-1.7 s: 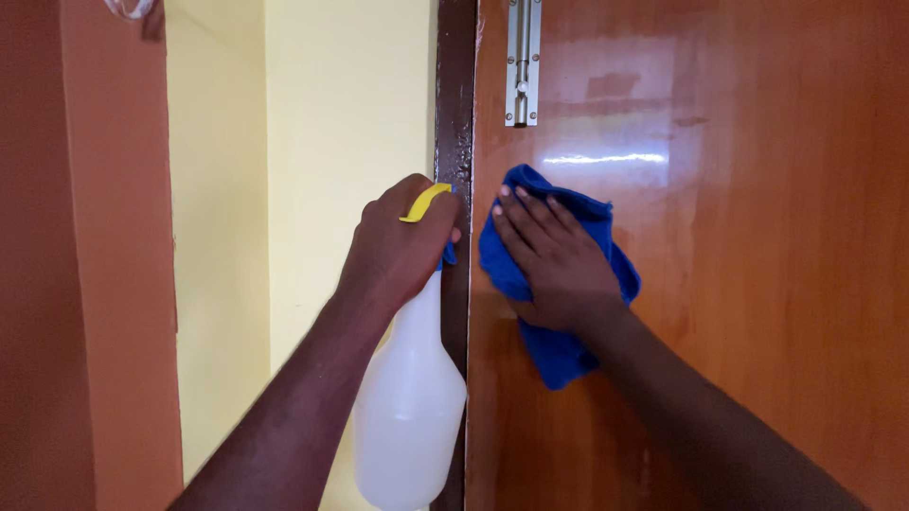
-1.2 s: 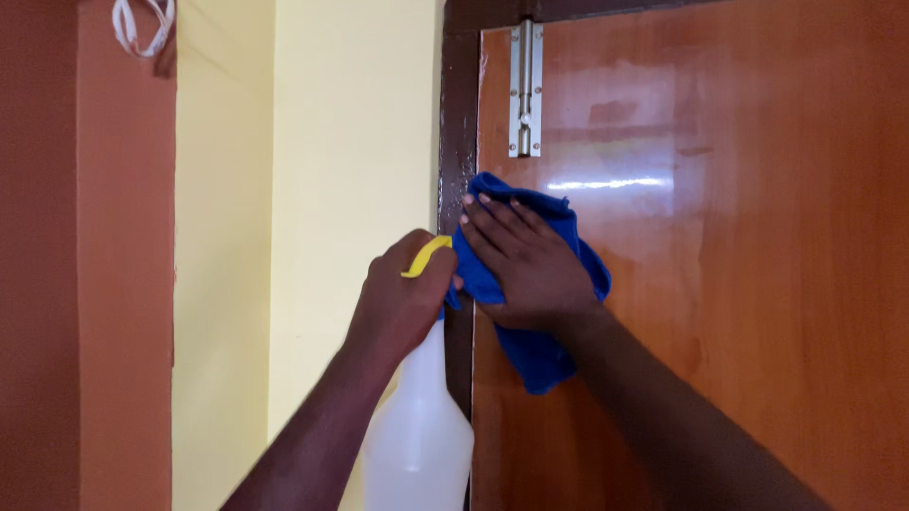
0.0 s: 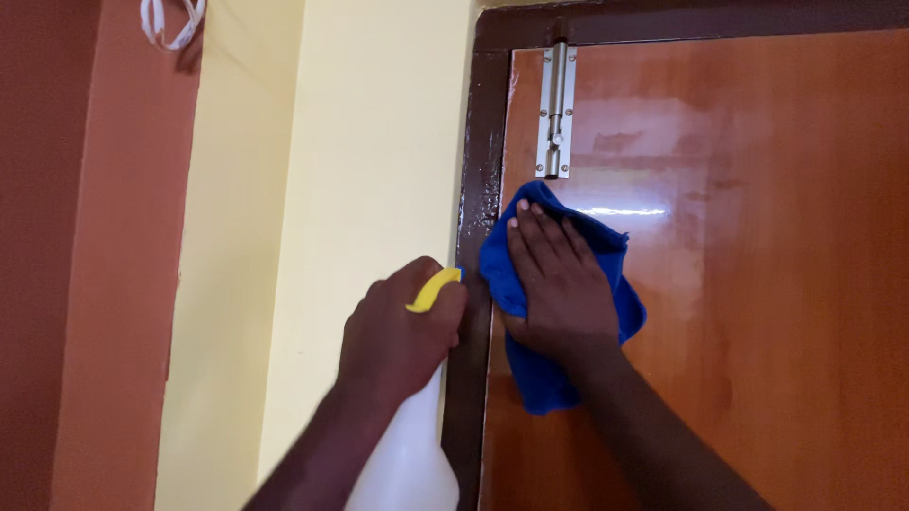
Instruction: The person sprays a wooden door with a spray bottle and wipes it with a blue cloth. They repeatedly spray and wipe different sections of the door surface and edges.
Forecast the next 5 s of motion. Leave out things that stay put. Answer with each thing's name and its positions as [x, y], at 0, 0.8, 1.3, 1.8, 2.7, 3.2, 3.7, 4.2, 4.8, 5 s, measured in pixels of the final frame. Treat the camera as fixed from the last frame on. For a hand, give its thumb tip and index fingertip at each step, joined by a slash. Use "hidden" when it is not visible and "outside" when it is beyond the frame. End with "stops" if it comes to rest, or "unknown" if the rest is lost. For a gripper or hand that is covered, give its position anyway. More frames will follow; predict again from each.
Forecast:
white spray bottle with yellow and blue trigger head: [412, 433] [478, 456] [492, 488] [489, 489] [492, 488] [490, 486] [487, 484] [488, 483] [486, 486] outside
blue cloth: [560, 294] [543, 278] [521, 263] [524, 305] [528, 309] [529, 285] [531, 331] [534, 365] [535, 304] [533, 303]
left hand: [452, 285]/[448, 302] [488, 455]/[506, 414] [506, 473]/[523, 435] [510, 479]/[528, 445] [503, 493]/[518, 466] [503, 489]/[508, 474] [503, 487]/[514, 463] [497, 490]/[510, 465] stops
right hand: [507, 297]/[513, 220] [493, 284]/[481, 218] [465, 266]/[458, 207] [480, 325]/[455, 260] [484, 335]/[465, 256] [484, 302]/[469, 227] [500, 366]/[463, 290] [512, 402]/[461, 328] [499, 325]/[464, 254] [495, 327]/[465, 256]

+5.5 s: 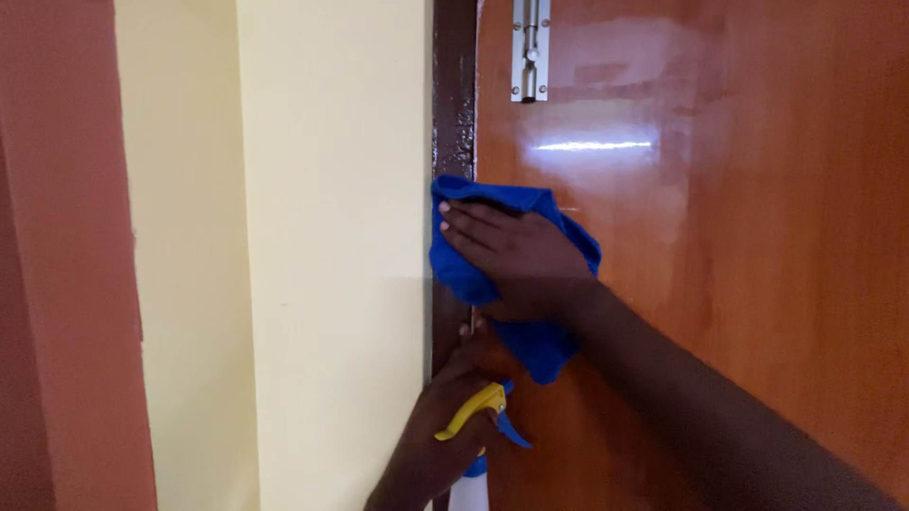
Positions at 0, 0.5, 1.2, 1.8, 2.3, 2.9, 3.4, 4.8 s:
white spray bottle with yellow and blue trigger head: [473, 471] [474, 475] [472, 482] [471, 493] [471, 491] [474, 503] [471, 490] [469, 495]
blue cloth: [516, 267] [512, 273] [510, 267] [510, 299] [506, 269] [507, 286] [501, 303] [496, 296]
right hand: [485, 306]/[445, 227] [472, 299]/[445, 227] [473, 300]/[445, 222] [471, 332]/[443, 261] [468, 285]/[443, 216] [466, 313]/[443, 242] [463, 332]/[440, 265] [456, 321]/[438, 259]

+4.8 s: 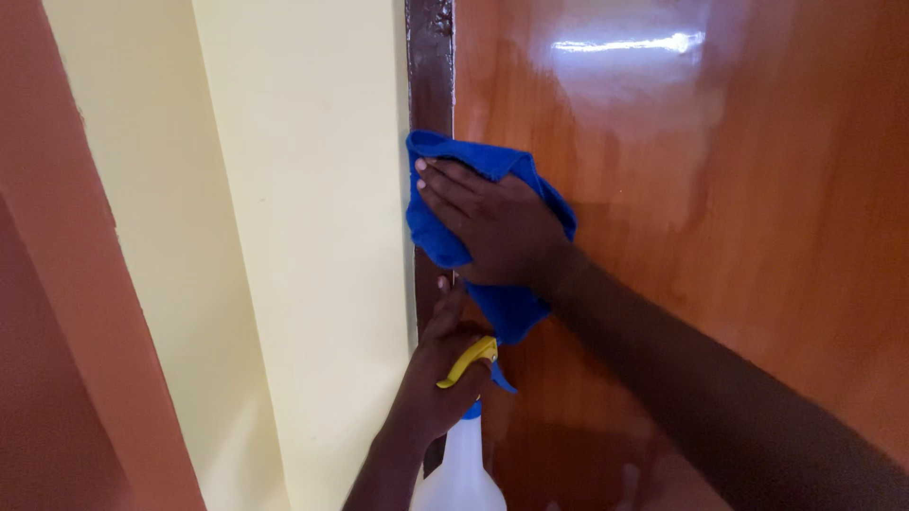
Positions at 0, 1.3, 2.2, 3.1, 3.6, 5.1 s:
white spray bottle with yellow and blue trigger head: [463, 440] outside outside outside outside outside
blue cloth: [490, 227] [550, 242] [511, 286] [503, 345] [506, 318] [514, 339]
left hand: [483, 364]/[494, 343] [382, 396]/[398, 383] [393, 461]/[401, 429] [408, 472]/[417, 443] [417, 485]/[425, 448] [403, 493]/[412, 466]
right hand: [444, 257]/[420, 184] [500, 255]/[483, 174] [480, 325]/[435, 243] [475, 405]/[438, 326] [452, 338]/[430, 260] [469, 375]/[445, 305]

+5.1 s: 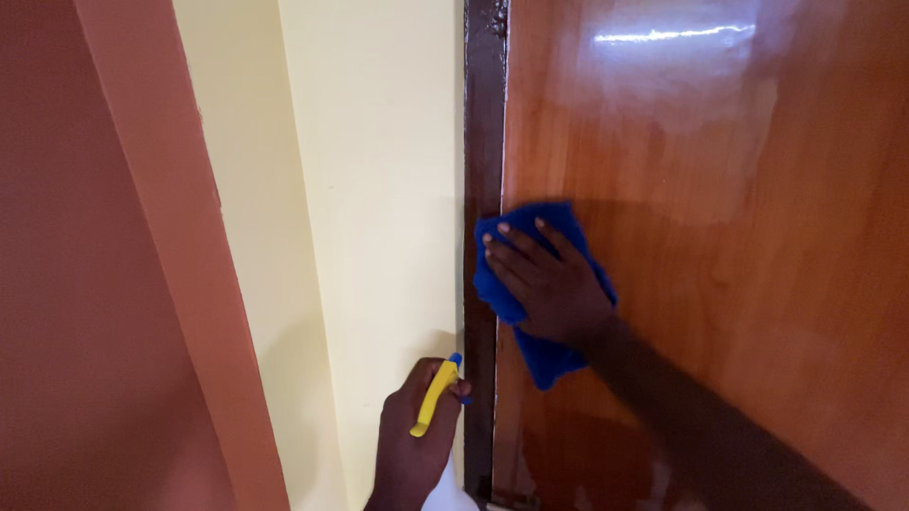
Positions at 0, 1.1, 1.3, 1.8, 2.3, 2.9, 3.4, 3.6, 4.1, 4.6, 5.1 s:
white spray bottle with yellow and blue trigger head: [447, 477] [463, 497] [462, 495] outside [449, 448] outside [449, 455] [449, 463] [448, 466] [449, 465] [459, 479]
blue cloth: [544, 285] [540, 262] [536, 278] [525, 329] [524, 375] [531, 328] [525, 371] [527, 390] [532, 353] [542, 324] [538, 329]
left hand: [449, 389]/[457, 373] [471, 399]/[466, 376] [462, 399]/[456, 380] [460, 422]/[458, 397] [461, 430]/[458, 414] [452, 438]/[450, 415] [466, 437]/[458, 422] [464, 447]/[458, 426] [458, 459]/[454, 434] [463, 456]/[461, 438] [470, 468]/[464, 441]
right hand: [505, 313]/[489, 254] [498, 279]/[488, 228] [502, 298]/[484, 243] [504, 369]/[474, 301] [503, 406]/[476, 354] [504, 359]/[479, 291] [499, 392]/[474, 349] [508, 429]/[483, 379] [505, 369]/[482, 318] [507, 336]/[491, 289] [501, 348]/[487, 296]

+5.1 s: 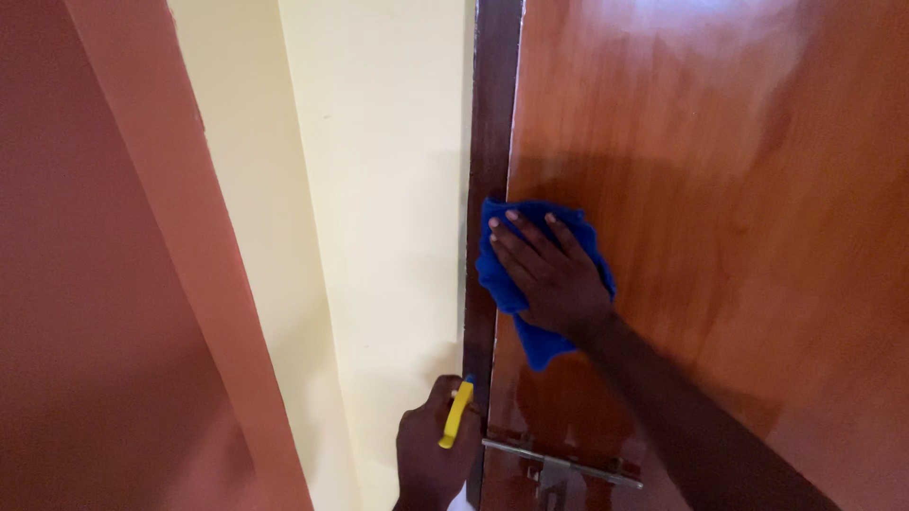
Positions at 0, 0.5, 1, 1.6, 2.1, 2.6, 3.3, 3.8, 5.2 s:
white spray bottle with yellow and blue trigger head: [457, 416] [446, 433] [442, 444] [441, 443] [444, 443] [437, 447] [438, 454] [459, 461] outside
blue cloth: [544, 274] [529, 316] [522, 354] [527, 351] [518, 364] [519, 402] [535, 342] [534, 344] [517, 422]
left hand: [469, 406]/[464, 381] [459, 416]/[452, 398] [449, 436]/[446, 411] [453, 429]/[447, 406] [458, 429]/[453, 409] [450, 438]/[448, 416] [453, 438]/[447, 420] [474, 445]/[467, 429] [460, 466]/[452, 447]
right hand: [504, 292]/[492, 238] [503, 337]/[480, 283] [503, 393]/[473, 332] [497, 378]/[477, 322] [506, 395]/[475, 341] [504, 443]/[472, 384] [503, 364]/[489, 314] [502, 354]/[486, 311] [507, 445]/[473, 399]

